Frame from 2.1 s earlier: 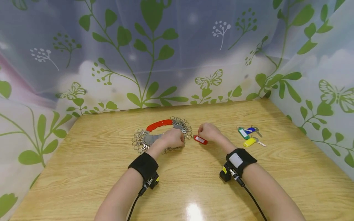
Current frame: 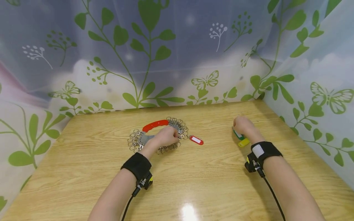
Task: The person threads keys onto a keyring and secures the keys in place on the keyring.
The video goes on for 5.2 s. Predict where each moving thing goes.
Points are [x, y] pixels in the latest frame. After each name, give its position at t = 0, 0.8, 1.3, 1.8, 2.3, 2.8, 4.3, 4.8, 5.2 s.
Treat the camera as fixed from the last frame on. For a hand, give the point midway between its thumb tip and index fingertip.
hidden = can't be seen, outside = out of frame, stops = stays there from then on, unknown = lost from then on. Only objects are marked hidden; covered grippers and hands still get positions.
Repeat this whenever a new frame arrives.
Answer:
key with green tag: [238, 134] [220, 122] [205, 123] [196, 128] [197, 134] [195, 136] [187, 142] stops
right hand: [231, 126] [219, 118] [203, 117] [193, 121] [189, 127] [187, 128] [182, 134] stops

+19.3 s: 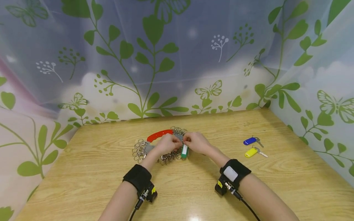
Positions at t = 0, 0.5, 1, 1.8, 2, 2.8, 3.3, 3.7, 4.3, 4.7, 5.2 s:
key with green tag: [184, 152] [185, 152] [186, 152] [185, 152] [185, 152] [185, 153] [190, 150] [196, 153] [196, 157] stops
left hand: [182, 144] [182, 144] [183, 145] [182, 145] [182, 145] [183, 144] [184, 144] [182, 145] [181, 156] [179, 155] [176, 152]
right hand: [184, 141] [183, 142] [184, 142] [184, 142] [184, 142] [184, 142] [186, 142] [191, 146] [195, 152] [195, 151] [220, 141]

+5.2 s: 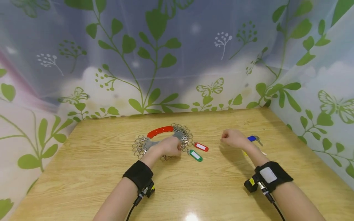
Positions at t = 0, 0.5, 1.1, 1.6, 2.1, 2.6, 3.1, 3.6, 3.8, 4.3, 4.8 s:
key with yellow tag: [246, 153] [251, 149] [248, 141] [231, 129] [215, 145] [210, 146] [209, 148] [207, 147] [205, 147] [202, 147] [194, 150]
left hand: [177, 148] [178, 148] [175, 146] [177, 141] [178, 141] [177, 141] [174, 141] [177, 144] [178, 146] [181, 145] [178, 143]
right hand: [220, 138] [253, 144] [245, 132] [228, 122] [205, 136] [200, 138] [199, 140] [197, 139] [196, 139] [193, 139] [186, 142]

